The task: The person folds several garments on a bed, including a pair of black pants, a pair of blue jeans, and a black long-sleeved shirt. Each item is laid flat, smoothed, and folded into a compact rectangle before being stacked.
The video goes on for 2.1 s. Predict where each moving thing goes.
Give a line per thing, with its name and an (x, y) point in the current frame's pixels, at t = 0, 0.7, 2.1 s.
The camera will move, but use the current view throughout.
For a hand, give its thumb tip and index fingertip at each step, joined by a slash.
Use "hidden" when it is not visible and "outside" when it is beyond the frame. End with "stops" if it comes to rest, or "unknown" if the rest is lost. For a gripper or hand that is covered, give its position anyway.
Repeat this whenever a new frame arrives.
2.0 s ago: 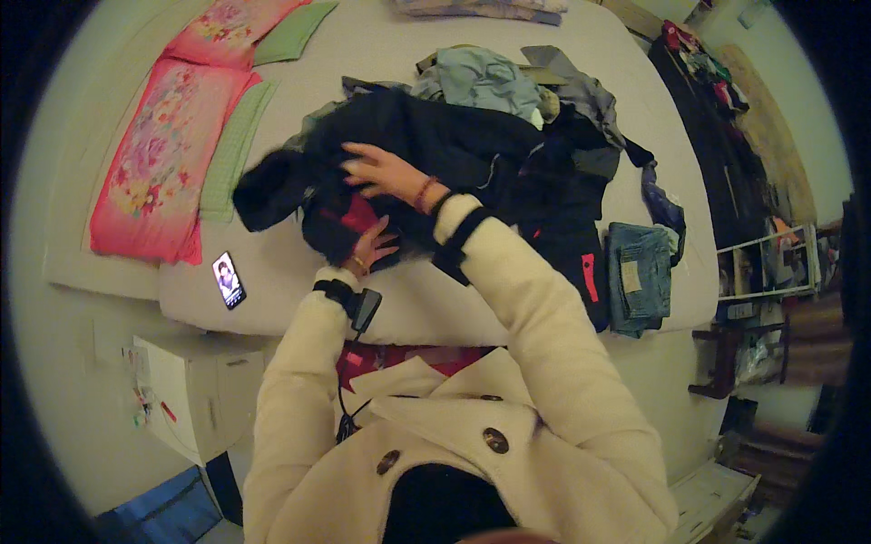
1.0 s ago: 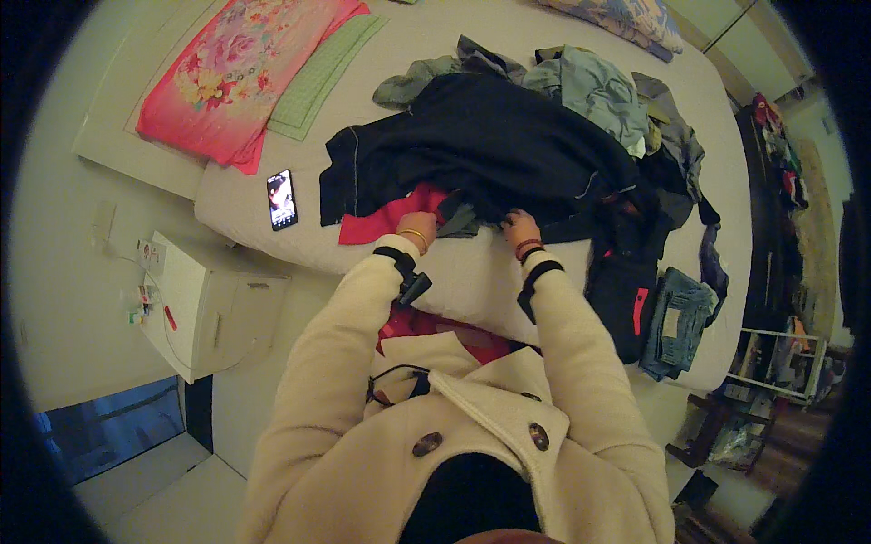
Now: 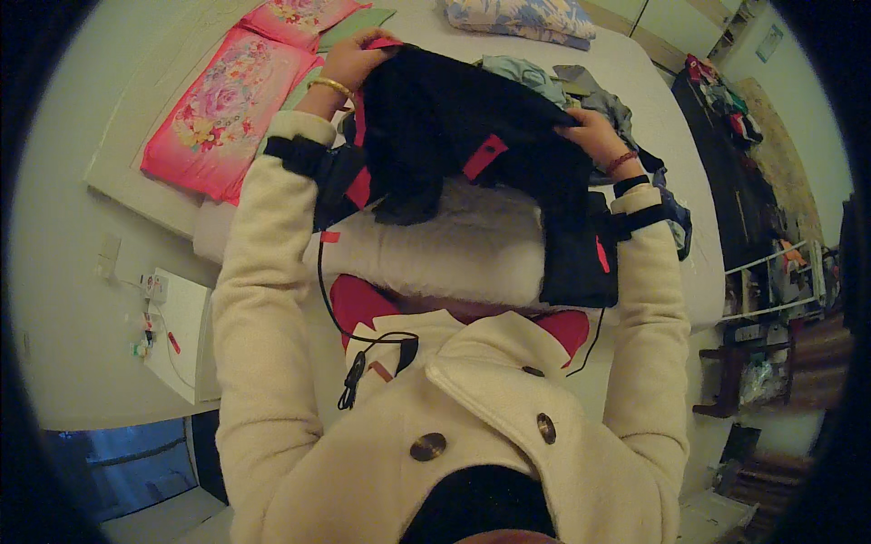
black long-sleeved shirt with red collar: (456, 122) (461, 152) (463, 100)
left hand: (392, 53)/(395, 45) (444, 180)/(434, 162) outside
right hand: (556, 134)/(557, 124) (500, 87)/(502, 85) (505, 138)/(505, 122)

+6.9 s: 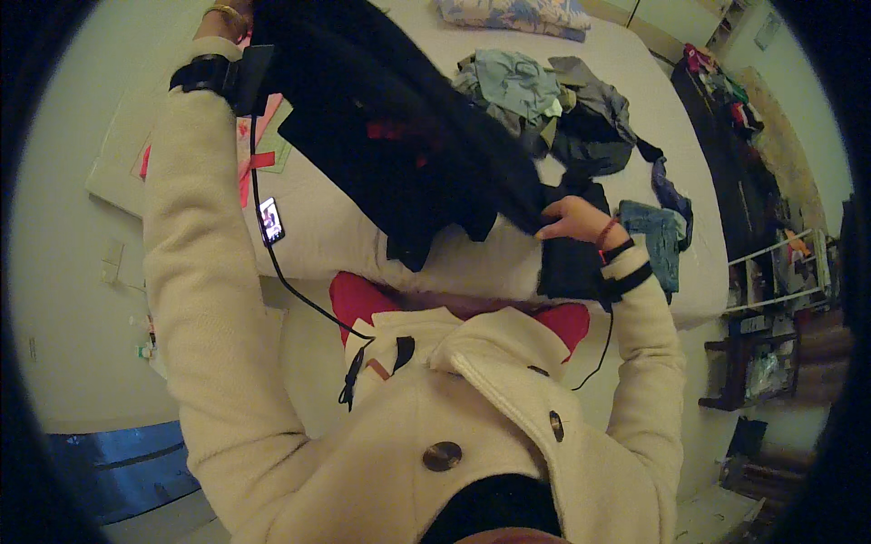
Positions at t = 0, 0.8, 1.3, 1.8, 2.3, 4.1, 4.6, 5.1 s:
black long-sleeved shirt with red collar: (401, 129) (389, 185) (390, 187) (383, 183) (392, 112) (454, 172) (461, 165) (461, 153)
right hand: (547, 223)/(550, 207) (512, 194)/(517, 195) (498, 259)/(502, 244) (493, 216)/(487, 211) (622, 151)/(626, 144) (557, 182)/(540, 171) (563, 182)/(552, 177) (657, 181)/(650, 168)

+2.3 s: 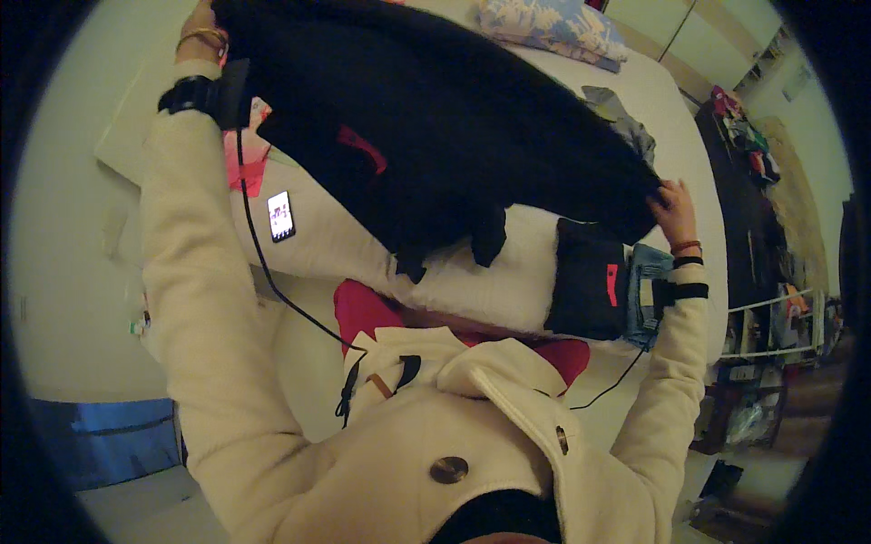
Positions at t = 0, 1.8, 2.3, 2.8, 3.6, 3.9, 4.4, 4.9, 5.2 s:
black long-sleeved shirt with red collar: (429, 129) (479, 197) (485, 189) (490, 180) (510, 193) (503, 213) (495, 216) (494, 216) (515, 194)
left hand: (221, 8)/(235, 18) (398, 206)/(399, 209) (415, 172)/(395, 156) (419, 104)/(418, 105) outside (386, 131)/(388, 118) (388, 240)/(383, 240) (391, 252)/(381, 248) (333, 115)/(331, 115)
right hand: (649, 200)/(654, 193) (585, 228)/(569, 213) (588, 225)/(577, 217) (681, 240)/(675, 224) (710, 285)/(709, 267) (695, 260)/(690, 243) (673, 238)/(669, 223) (639, 237)/(632, 220) (733, 227)/(737, 214)

